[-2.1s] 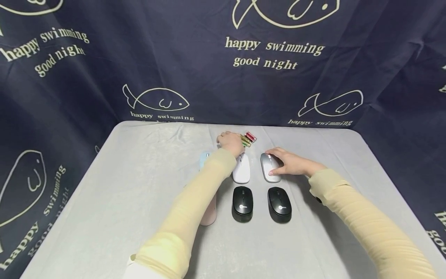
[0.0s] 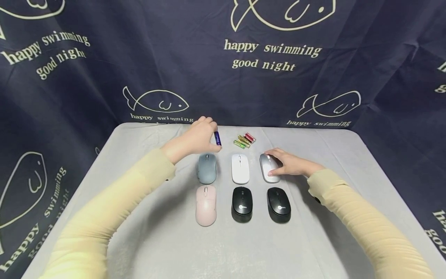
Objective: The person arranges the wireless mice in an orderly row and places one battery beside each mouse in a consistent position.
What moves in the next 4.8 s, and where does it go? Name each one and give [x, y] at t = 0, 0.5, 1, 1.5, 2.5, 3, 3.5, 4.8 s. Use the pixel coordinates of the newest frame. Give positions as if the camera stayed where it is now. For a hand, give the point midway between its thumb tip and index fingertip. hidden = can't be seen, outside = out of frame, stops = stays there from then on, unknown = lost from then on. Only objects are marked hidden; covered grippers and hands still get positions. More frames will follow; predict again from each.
blue battery: [217, 138] [204, 148] [193, 156] [188, 162] stops
left hand: [221, 140] [208, 149] [197, 157] [192, 164] [195, 167] [195, 167] [198, 158] [236, 128]

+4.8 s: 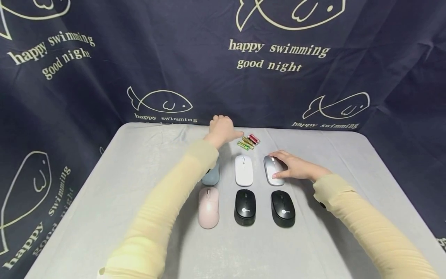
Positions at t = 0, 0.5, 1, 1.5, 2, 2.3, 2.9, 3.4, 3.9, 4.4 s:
green battery: [243, 146] [243, 146] hidden hidden hidden hidden hidden [231, 135] [224, 135] [221, 146]
left hand: [240, 130] [246, 133] [249, 142] [249, 145] [248, 146] [248, 145] [248, 141] [236, 138] [229, 139] [226, 149]

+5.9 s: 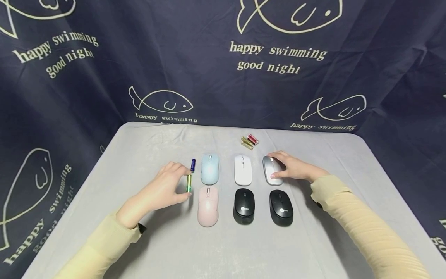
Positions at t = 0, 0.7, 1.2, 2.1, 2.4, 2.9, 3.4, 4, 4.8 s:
green battery: [189, 183] [189, 195] [189, 197] stops
left hand: [194, 185] [193, 198] [193, 200] [193, 202] [194, 202] [196, 196] [209, 170] [228, 144] [248, 138]

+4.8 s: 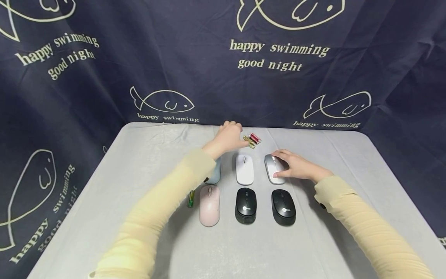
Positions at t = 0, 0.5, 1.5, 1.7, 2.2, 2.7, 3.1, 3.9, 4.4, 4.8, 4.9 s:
gold battery: [250, 145] [250, 145] hidden hidden hidden hidden hidden [229, 154] [227, 162] [229, 165] [230, 166]
left hand: [249, 137] [254, 139] [253, 144] [254, 144] [253, 145] [253, 144] [250, 143] [234, 156] [232, 164] [233, 168] [234, 168]

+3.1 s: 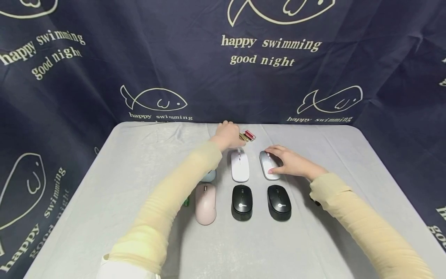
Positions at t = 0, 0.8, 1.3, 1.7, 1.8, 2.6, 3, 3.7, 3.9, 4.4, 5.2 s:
gold battery: hidden [223, 152] [222, 160] [224, 163] [224, 164] stops
left hand: [244, 140] [228, 154] [226, 162] [228, 165] [229, 166] [230, 168] [230, 168] [229, 168] [230, 162] [235, 152] [243, 141]

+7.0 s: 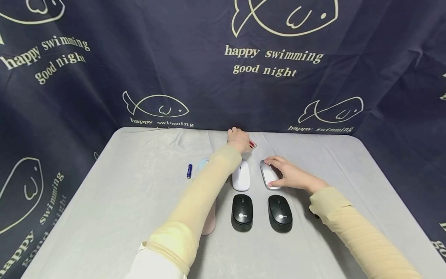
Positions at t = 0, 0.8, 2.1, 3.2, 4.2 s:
gold battery: hidden hidden hidden [237, 159] [228, 191]
left hand: [252, 144] [250, 145] [252, 142] [242, 160] [234, 194]

